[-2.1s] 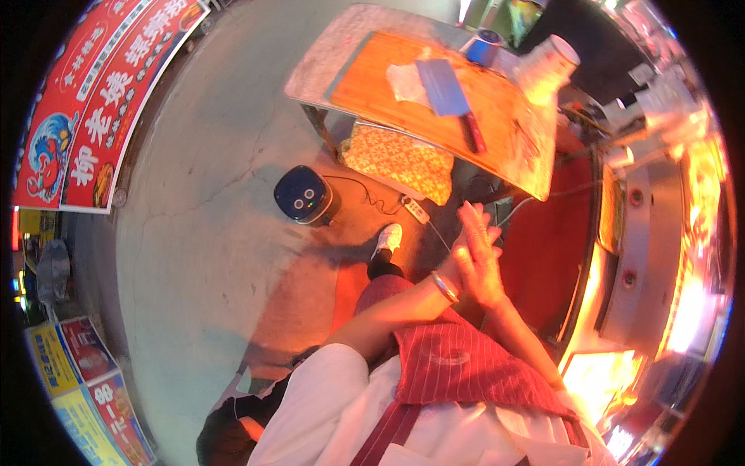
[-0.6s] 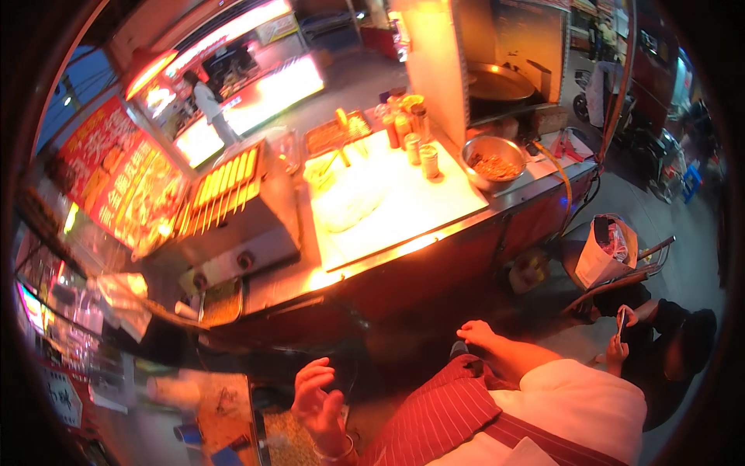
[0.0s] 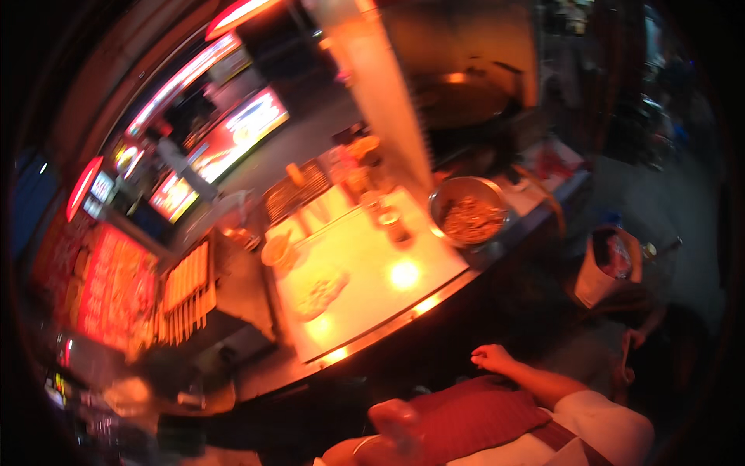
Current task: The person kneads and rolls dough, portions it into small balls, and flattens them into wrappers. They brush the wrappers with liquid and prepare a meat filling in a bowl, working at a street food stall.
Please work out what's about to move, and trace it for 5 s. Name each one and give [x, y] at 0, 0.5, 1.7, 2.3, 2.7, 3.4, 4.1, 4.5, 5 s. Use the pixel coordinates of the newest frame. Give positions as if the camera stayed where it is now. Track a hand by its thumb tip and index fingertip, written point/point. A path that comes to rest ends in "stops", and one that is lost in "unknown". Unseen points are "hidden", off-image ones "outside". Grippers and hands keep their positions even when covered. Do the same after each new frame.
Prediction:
metal tongs: [318, 211] [318, 211] [466, 97] [426, 110] [433, 97] [444, 105] [475, 103] [466, 102] [438, 104]
round fried pancake: hidden hidden [427, 90] [409, 101] [416, 94] [430, 104] [453, 99] [451, 99] [425, 106]
left hand: [368, 414]/[361, 400] [302, 364]/[298, 355] [354, 259]/[351, 251] [370, 286]/[368, 278] [367, 290]/[369, 282] [376, 288]/[373, 285] [378, 288]/[373, 279] [364, 311]/[363, 306] [373, 320]/[369, 316]
right hand: [470, 359]/[471, 355] [336, 239]/[339, 216] [478, 100]/[483, 110] [431, 107]/[433, 112] [444, 101]/[449, 102] [452, 108]/[457, 112] [481, 105]/[484, 112] [472, 104]/[478, 107] [448, 110]/[444, 106]

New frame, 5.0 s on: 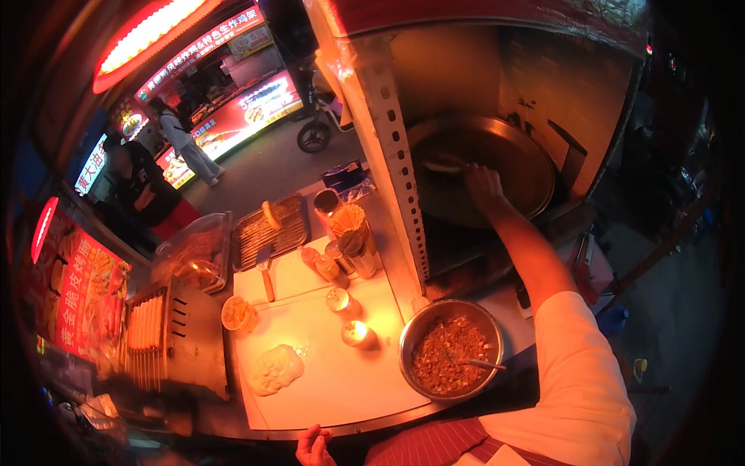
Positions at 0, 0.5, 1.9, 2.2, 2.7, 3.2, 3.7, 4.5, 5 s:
metal tongs: [459, 164] [474, 165] [541, 226] [554, 247] [548, 253] [498, 178] [472, 159] [446, 164] [446, 156]
round fried pancake: [441, 164] [442, 155] [442, 157] [442, 157] [442, 157] [442, 157] [442, 157] [424, 158] [425, 142]
left hand: [313, 434]/[311, 426] [323, 417]/[323, 409] [340, 432]/[338, 419] [344, 434]/[343, 422] [344, 432]/[341, 420] [345, 427]/[342, 416] [329, 433]/[327, 424] [332, 423]/[332, 415] [334, 426]/[334, 419]
right hand: [470, 176]/[467, 169] [493, 177]/[496, 166] [553, 236]/[550, 246] [563, 247]/[551, 257] [561, 262]/[547, 271] [500, 183]/[507, 191] [474, 168]/[484, 169] [452, 164]/[452, 169] [453, 164]/[457, 172]

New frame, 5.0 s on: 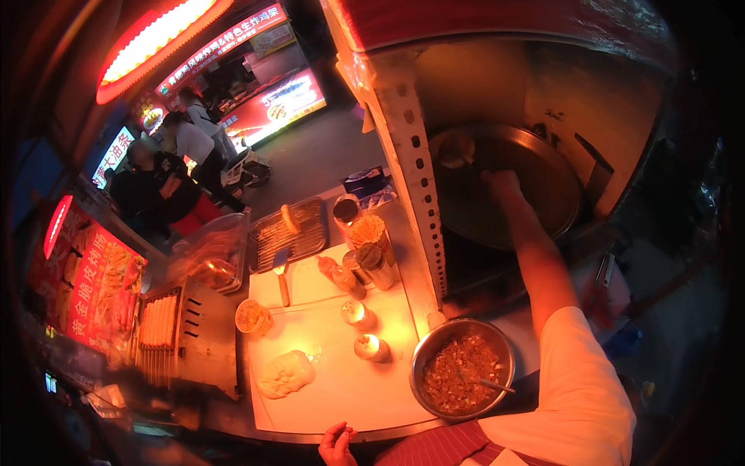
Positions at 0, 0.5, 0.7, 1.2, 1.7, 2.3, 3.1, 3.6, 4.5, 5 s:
metal tongs: [475, 167] [534, 206] [556, 262] [343, 335] [296, 219] [287, 228] [316, 252] [289, 277] stops
round fried pancake: [454, 150] [504, 178] [526, 222] [307, 301] [276, 213] [277, 221] stops
large lump of dough: [285, 374] [285, 374] [285, 374] [285, 374] [285, 374] [285, 374] [285, 374] [285, 374] [265, 365] [301, 381]
left hand: [340, 432]/[340, 424] [345, 428]/[346, 417] [336, 425]/[338, 416] [271, 416]/[275, 407] [257, 411]/[257, 401] [268, 405]/[272, 396] [262, 405]/[265, 394] [270, 406]/[265, 390] [251, 374]/[251, 365] [300, 395]/[293, 374]
right hand: [482, 174]/[485, 183] [547, 212]/[546, 219] [577, 272]/[573, 278] [390, 352]/[395, 363] [309, 225]/[318, 226] [297, 232]/[307, 232] [334, 275]/[344, 261] [316, 379]/[320, 352] [291, 362]/[289, 351] [324, 392]/[313, 366]

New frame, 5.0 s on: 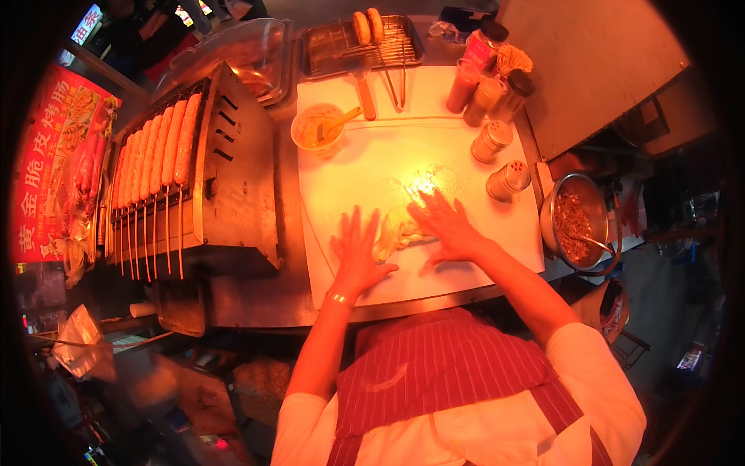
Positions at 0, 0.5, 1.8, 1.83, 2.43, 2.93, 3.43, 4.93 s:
large lump of dough: [399, 231] [416, 233] [421, 222] [421, 216] [414, 188] [420, 214] [410, 237] [436, 228]
left hand: [384, 253]/[378, 222] [382, 270]/[391, 243] [390, 249]/[392, 217] [393, 244]/[395, 207] [404, 208]/[400, 170] [399, 231]/[400, 222] [366, 269]/[371, 250] [335, 268]/[328, 251]
right hand: [426, 245]/[417, 207] [451, 259]/[441, 239] [457, 230]/[441, 212] [461, 226]/[442, 202] [423, 190]/[426, 160] [446, 224]/[442, 211] [471, 260]/[462, 243] [532, 183]/[531, 170]

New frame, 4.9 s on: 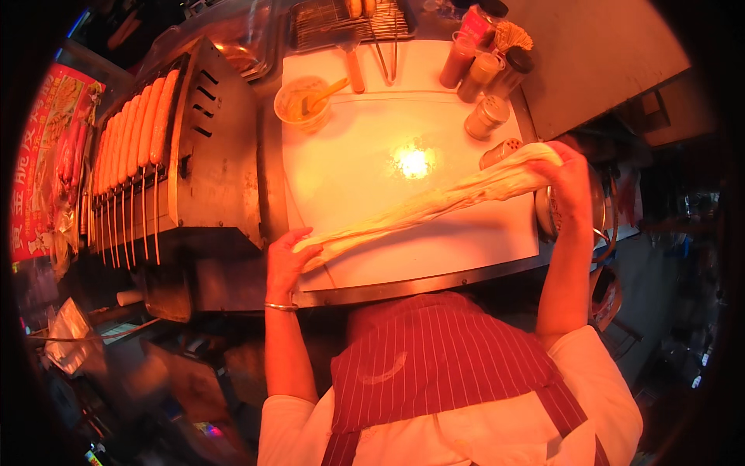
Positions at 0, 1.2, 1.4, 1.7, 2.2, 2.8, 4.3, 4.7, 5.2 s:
large lump of dough: [426, 206] [383, 201] [403, 219] [408, 207] [405, 218] [403, 215] [416, 214] [402, 215] [406, 216]
left hand: [320, 248]/[314, 230] [345, 229]/[342, 195] [371, 255]/[364, 209] [385, 221]/[388, 197] [376, 245]/[366, 194] [364, 254]/[351, 204] [407, 245]/[400, 185] [347, 238]/[354, 207] [354, 241]/[347, 214]
right hand: [529, 163]/[529, 150] [428, 197]/[422, 178] [450, 242]/[443, 203] [425, 215]/[419, 184] [433, 240]/[431, 191] [447, 233]/[448, 199] [453, 235]/[453, 192] [451, 225]/[440, 202] [512, 178]/[512, 172]

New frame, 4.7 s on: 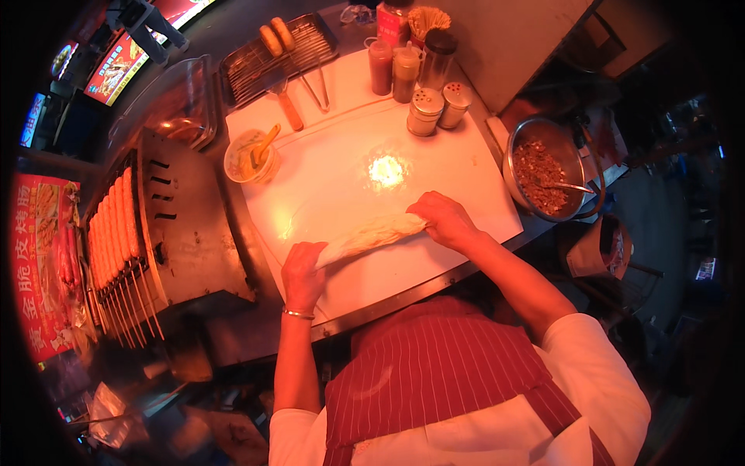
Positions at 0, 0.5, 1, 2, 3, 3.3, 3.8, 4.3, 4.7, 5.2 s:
large lump of dough: [370, 235] [372, 237] [372, 237] [372, 237] [360, 244] [359, 245] [361, 244] [356, 245] [347, 248] [349, 244]
small dough ball: hidden hidden hidden hidden hidden hidden hidden [425, 228] [431, 199] [425, 197]
left hand: [328, 270]/[326, 240] [332, 273]/[317, 251] [335, 283]/[322, 262] [357, 273]/[347, 251] [410, 252]/[399, 196] [416, 236]/[408, 210] [408, 229]/[403, 233] [407, 231]/[400, 241] [418, 242]/[385, 192] [385, 250]/[381, 217]
right hand: [425, 229]/[407, 210] [478, 161]/[476, 155] [484, 164]/[488, 161] [545, 166]/[547, 159] [408, 220]/[400, 213] [404, 226]/[402, 214] [410, 228]/[409, 216] [417, 230]/[416, 216] [426, 212]/[426, 183] [433, 203]/[430, 186]

